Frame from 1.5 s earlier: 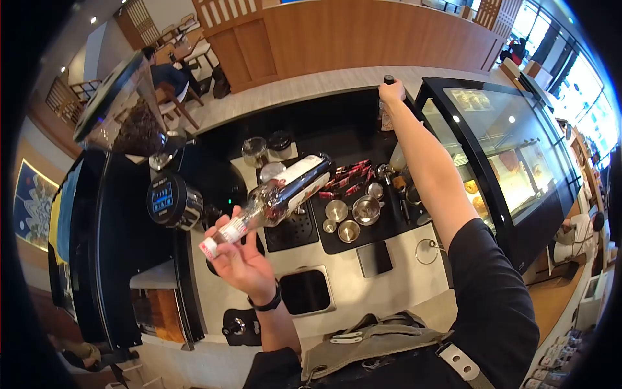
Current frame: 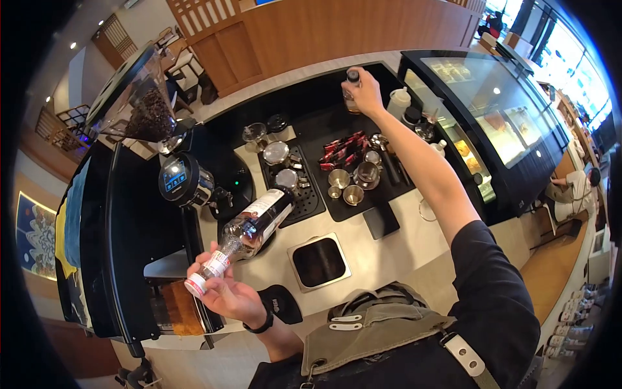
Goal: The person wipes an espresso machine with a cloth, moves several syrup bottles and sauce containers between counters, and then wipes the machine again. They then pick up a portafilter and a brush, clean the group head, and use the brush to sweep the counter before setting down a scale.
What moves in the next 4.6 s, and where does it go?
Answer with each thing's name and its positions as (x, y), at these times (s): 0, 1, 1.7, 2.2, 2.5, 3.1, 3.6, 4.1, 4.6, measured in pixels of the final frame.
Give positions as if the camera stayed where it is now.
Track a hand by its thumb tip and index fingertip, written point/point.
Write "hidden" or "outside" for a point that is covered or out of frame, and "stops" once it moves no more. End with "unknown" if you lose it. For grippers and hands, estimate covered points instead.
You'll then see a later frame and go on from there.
dark syrup bottle with white cap: (249, 230) (523, 287) (579, 263) (599, 262) (601, 265) (599, 271) (598, 272) (597, 278) hidden
amber syrup bottle with black cap: (353, 94) (536, 311) (565, 310) (590, 284) (595, 277) (593, 278) (594, 279) (593, 284) hidden
left hand: (206, 283)/(197, 261) (533, 291)/(532, 278) (580, 262)/(580, 259) (596, 263)/(598, 262) (600, 267)/(601, 267) (598, 276)/(598, 277) (598, 278)/(598, 280) (599, 267)/(597, 267) (569, 311)/(566, 316)
right hand: (344, 84)/(351, 74) (541, 301)/(541, 302) (569, 311)/(569, 315) (590, 282)/(591, 285) (595, 275)/(596, 277) (594, 280)/(597, 282) (595, 283)/(597, 283) (588, 275)/(589, 277) (565, 299)/(563, 301)

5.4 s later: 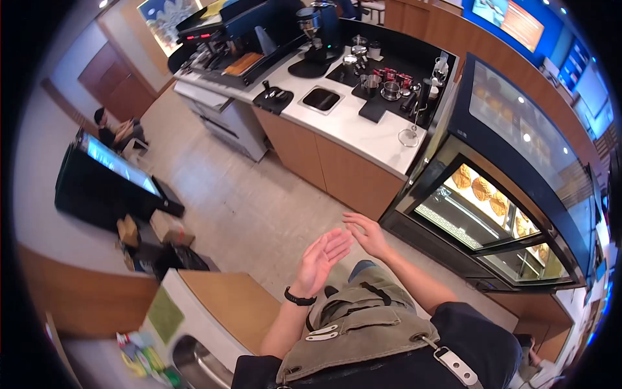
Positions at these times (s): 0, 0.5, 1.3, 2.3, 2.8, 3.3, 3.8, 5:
dark sauce squeeze bottle with white cap: (432, 96) (432, 96) (432, 96) (432, 96) (421, 96) (401, 96) (393, 118) (393, 124)
glass pump dispenser bottle: hidden (431, 86) (431, 86) (431, 86) (431, 86) (431, 86) (434, 84) (404, 69)
left hand: (319, 238)/(339, 232) (305, 134)/(313, 136) (363, 114)/(378, 99) (411, 99)/(417, 82) (422, 102)/(424, 89) (404, 96)/(407, 83) (433, 90)/(431, 73) (406, 70)/(403, 60)
right hand: (349, 227)/(345, 222) (351, 154)/(352, 162) (395, 125)/(409, 129) (390, 139)/(411, 146) (370, 131)/(376, 128) (395, 107)/(418, 100) (385, 109)/(401, 115) (383, 117)/(402, 123)

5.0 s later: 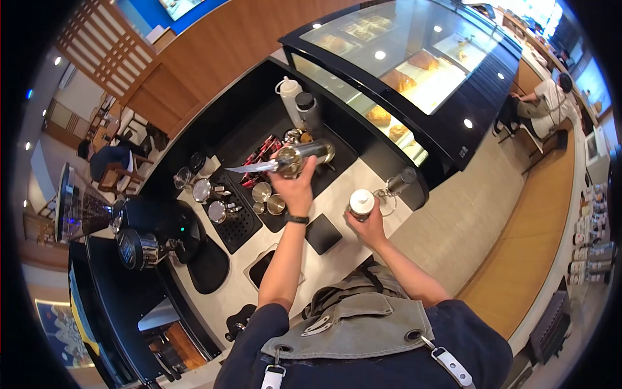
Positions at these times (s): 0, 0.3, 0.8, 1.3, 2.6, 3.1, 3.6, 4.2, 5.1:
dark sauce squeeze bottle with white cap: (361, 206) (360, 221) (474, 284) (554, 284) (577, 264) stops
glass pump dispenser bottle: (301, 158) (277, 201) (425, 275) (561, 241) (581, 253) stops
left hand: (313, 159)/(285, 150) (286, 202)/(259, 181) (436, 296)/(438, 260) (562, 257)/(569, 240) (582, 257)/(587, 253) (545, 222)/(543, 220) (494, 257)/(488, 246) (421, 275)/(406, 262) (301, 110)/(274, 91)
right hand: (346, 215)/(362, 193) (349, 235)/(363, 208) (464, 282)/(478, 271) (552, 276)/(556, 282) (577, 258)/(578, 268) (551, 272)/(551, 274) (516, 254)/(515, 250) (424, 266)/(417, 264) (299, 125)/(324, 103)

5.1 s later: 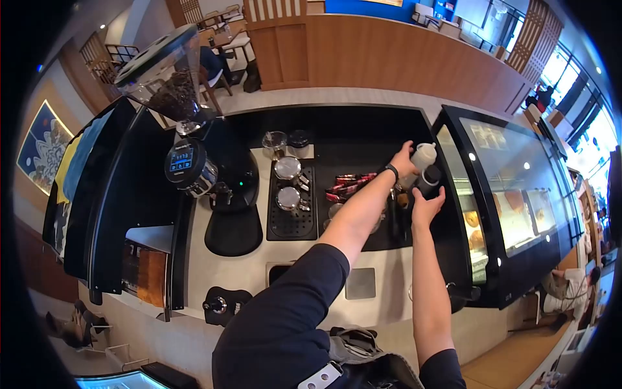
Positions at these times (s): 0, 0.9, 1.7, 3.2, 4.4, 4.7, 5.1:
translucent white squeeze bottle: (419, 161) (418, 153) (370, 283) hidden hidden hidden hidden
shaker jar with black lid: (428, 182) (432, 187) (422, 330) hidden hidden hidden hidden
left hand: (419, 176)/(409, 141) (428, 161)/(422, 138) (363, 298)/(356, 243) unknown
right hand: (415, 189)/(443, 187) (421, 184)/(445, 183) (389, 339)/(427, 311) unknown

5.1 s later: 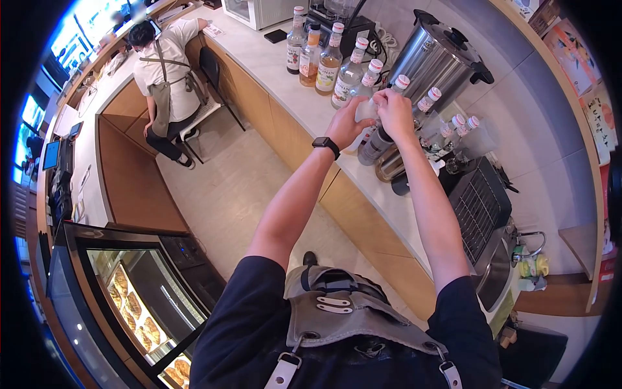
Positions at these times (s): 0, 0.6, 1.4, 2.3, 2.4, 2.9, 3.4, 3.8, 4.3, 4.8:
left hand: (374, 122)/(366, 99) (375, 126)/(366, 102) (353, 129)/(326, 107) outside outside outside outside outside stops
right hand: (376, 97)/(375, 97) (372, 102)/(376, 100) (436, 146)/(393, 135) outside outside outside outside outside stops

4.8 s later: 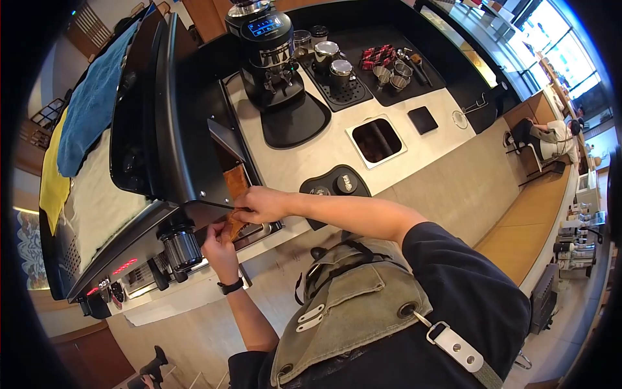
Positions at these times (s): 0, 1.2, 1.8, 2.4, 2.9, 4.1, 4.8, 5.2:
orange cloth: (234, 197) (232, 200) (230, 213) stops
bunch of red sachets: (377, 56) (377, 56) (377, 56) (382, 51) (412, 20) (221, 291) (212, 286) (214, 283)
left hand: (227, 224)/(224, 225) (237, 235)/(230, 230) (399, 53)/(395, 51) (379, 57)/(373, 48) (416, 17)/(408, 13) (208, 292)/(211, 300) (207, 290)/(210, 287) (273, 267)/(290, 270)
right hand: (239, 220)/(244, 215) (279, 219)/(285, 201) (446, 115)/(447, 114) (473, 128)/(475, 128) (464, 103)/(461, 96) (336, 235)/(324, 230) (340, 220)/(331, 214) (394, 162)/(398, 164)

